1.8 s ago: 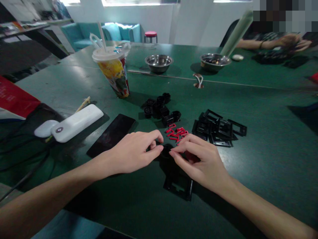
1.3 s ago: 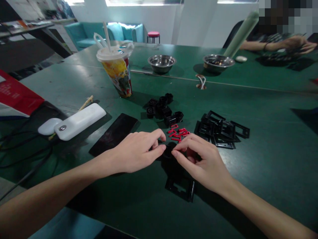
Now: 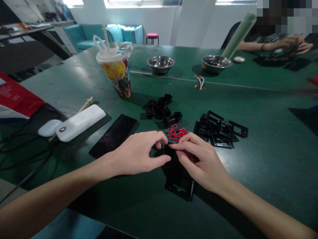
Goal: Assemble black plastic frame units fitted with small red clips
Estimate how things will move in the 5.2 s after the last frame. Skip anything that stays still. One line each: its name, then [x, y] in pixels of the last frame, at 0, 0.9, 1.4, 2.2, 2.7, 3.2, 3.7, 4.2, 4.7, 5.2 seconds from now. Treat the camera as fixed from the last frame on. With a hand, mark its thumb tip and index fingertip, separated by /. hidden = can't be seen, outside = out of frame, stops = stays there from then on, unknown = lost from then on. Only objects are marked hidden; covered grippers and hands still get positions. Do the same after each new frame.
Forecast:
black plastic socket housing: [169, 152] [170, 153] [169, 151] [171, 155] [171, 157] [170, 158] stops
left hand: [169, 158]/[166, 146] [165, 154]/[170, 149] [164, 148]/[165, 148] [165, 154]/[167, 156] [164, 158]/[167, 159] [163, 159]/[165, 162] stops
right hand: [179, 149]/[169, 151] [181, 146]/[175, 148] [176, 146]/[173, 149] [177, 153]/[179, 158] [177, 157]/[181, 162] [178, 159]/[179, 164] [178, 160]/[178, 164] [178, 160]/[177, 163] [177, 160]/[178, 164] [179, 162]/[177, 165]

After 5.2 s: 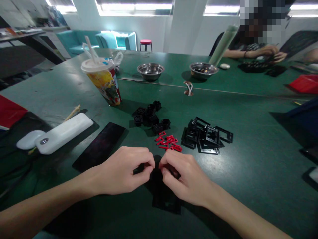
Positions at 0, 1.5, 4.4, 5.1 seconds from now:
black plastic socket housing: [156, 169] [156, 170] [156, 178] [157, 177]
left hand: [148, 168]/[150, 173] [148, 169]/[151, 174] [155, 185]/[157, 173] [151, 181]/[154, 171]

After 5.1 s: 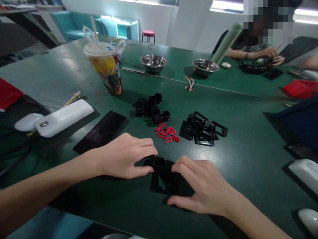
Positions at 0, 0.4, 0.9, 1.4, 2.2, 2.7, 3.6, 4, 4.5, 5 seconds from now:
black plastic socket housing: [156, 163] [157, 164] [159, 170] [161, 173] stops
black plastic frame plate: [165, 181] [164, 185] [170, 182] [170, 176] [169, 175] [168, 176] stops
left hand: [150, 166]/[153, 158] [150, 165]/[153, 160] [151, 171]/[155, 166] [155, 179]/[159, 166] [161, 181]/[164, 163] [161, 183]/[155, 166] [157, 183]/[150, 168] [157, 182]/[150, 166] stops
right hand: [166, 203]/[173, 174] [173, 196]/[176, 176] [176, 191]/[179, 173] [174, 182]/[180, 167] [171, 184]/[172, 160] [170, 184]/[172, 162] [169, 184]/[171, 164] stops

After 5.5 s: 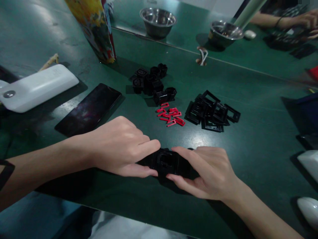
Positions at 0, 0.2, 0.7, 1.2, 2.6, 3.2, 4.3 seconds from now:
black plastic socket housing: [164, 160] [164, 159] [164, 160] [164, 159] [165, 160] [167, 159] [171, 155]
left hand: [157, 168]/[150, 150] [156, 168]/[149, 150] [157, 169]/[149, 151] [155, 169]/[149, 150] [160, 165]/[154, 152] [160, 161]/[158, 154] [167, 152]/[166, 154]
right hand: [170, 171]/[174, 151] [169, 171]/[174, 151] [169, 172]/[173, 151] [169, 171]/[172, 152] [169, 170]/[172, 149] [169, 171]/[170, 148] [179, 160]/[180, 156]

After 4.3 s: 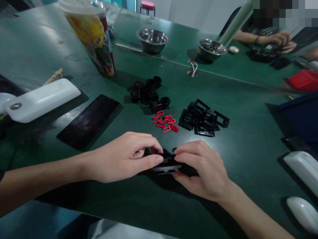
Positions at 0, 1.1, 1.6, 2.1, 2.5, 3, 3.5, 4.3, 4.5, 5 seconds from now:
black plastic frame plate: [166, 169] [171, 161] stops
left hand: [162, 157]/[162, 159] [157, 162]/[159, 156] stops

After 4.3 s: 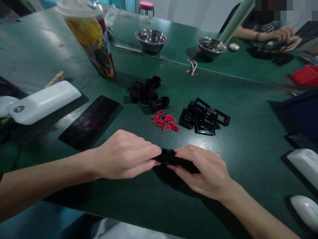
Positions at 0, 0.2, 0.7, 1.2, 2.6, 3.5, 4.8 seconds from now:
black plastic frame plate: [170, 161] [170, 160] [170, 160] [170, 160] [170, 160] [169, 161] [167, 167]
left hand: [156, 160]/[157, 157] [156, 160]/[156, 157] [156, 160]/[156, 157] [156, 159]/[156, 157] [156, 159]/[156, 157] [156, 159]/[155, 159] [158, 167]/[156, 165]
right hand: [173, 162]/[172, 158] [173, 163]/[172, 158] [173, 163]/[172, 159] [173, 163]/[172, 158] [172, 163]/[172, 159] [173, 162]/[172, 161] [178, 166]/[177, 176]

